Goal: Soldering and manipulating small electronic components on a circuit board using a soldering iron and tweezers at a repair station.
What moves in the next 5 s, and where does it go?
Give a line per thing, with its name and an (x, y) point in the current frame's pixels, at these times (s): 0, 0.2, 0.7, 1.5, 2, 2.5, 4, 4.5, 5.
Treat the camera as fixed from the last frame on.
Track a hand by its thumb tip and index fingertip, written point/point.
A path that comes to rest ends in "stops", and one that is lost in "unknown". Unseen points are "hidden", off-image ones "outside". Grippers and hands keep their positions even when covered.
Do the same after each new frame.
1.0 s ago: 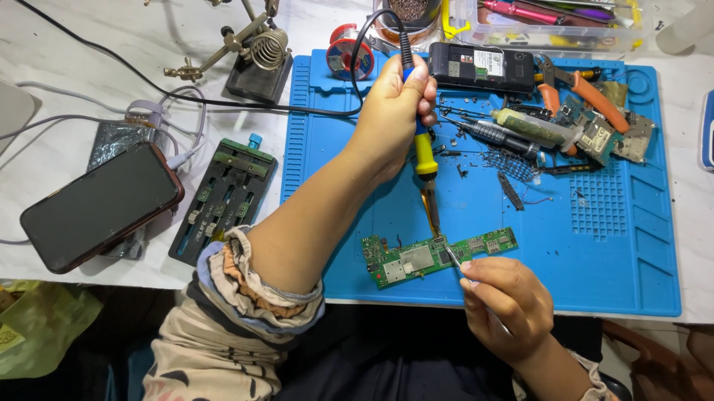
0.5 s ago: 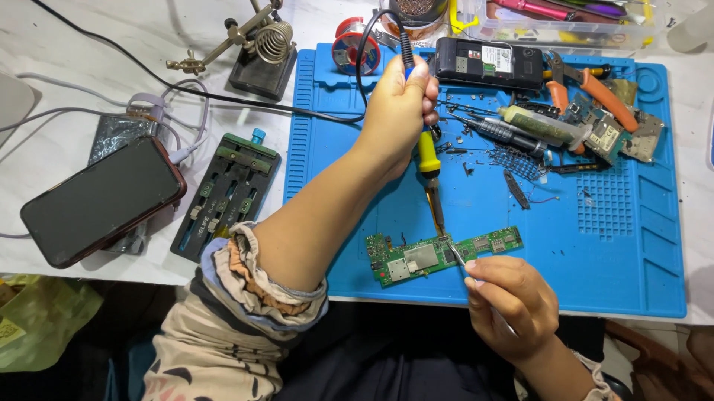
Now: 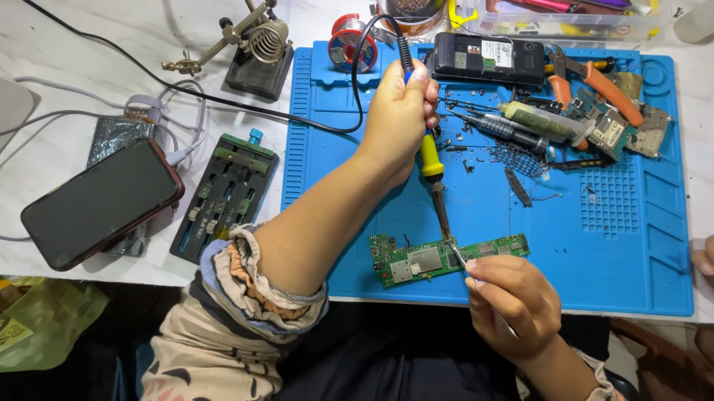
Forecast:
metal tweezers: (470, 272) (475, 282) (473, 276) (470, 273) (483, 279) (472, 278) (467, 274) stops
left hand: (422, 71)/(431, 76) (422, 67)/(430, 73) (433, 62)/(438, 72) (440, 63)/(446, 69) (443, 62)/(444, 71) (443, 61)/(447, 68) (434, 60)/(440, 68) (436, 60)/(444, 64) (438, 60)/(446, 62)
right hand: (470, 283)/(476, 287) (474, 295)/(485, 295) (472, 286)/(481, 292) (469, 283)/(475, 286) (487, 311)/(491, 304) (476, 305)/(484, 306) (469, 299)/(477, 302) stops

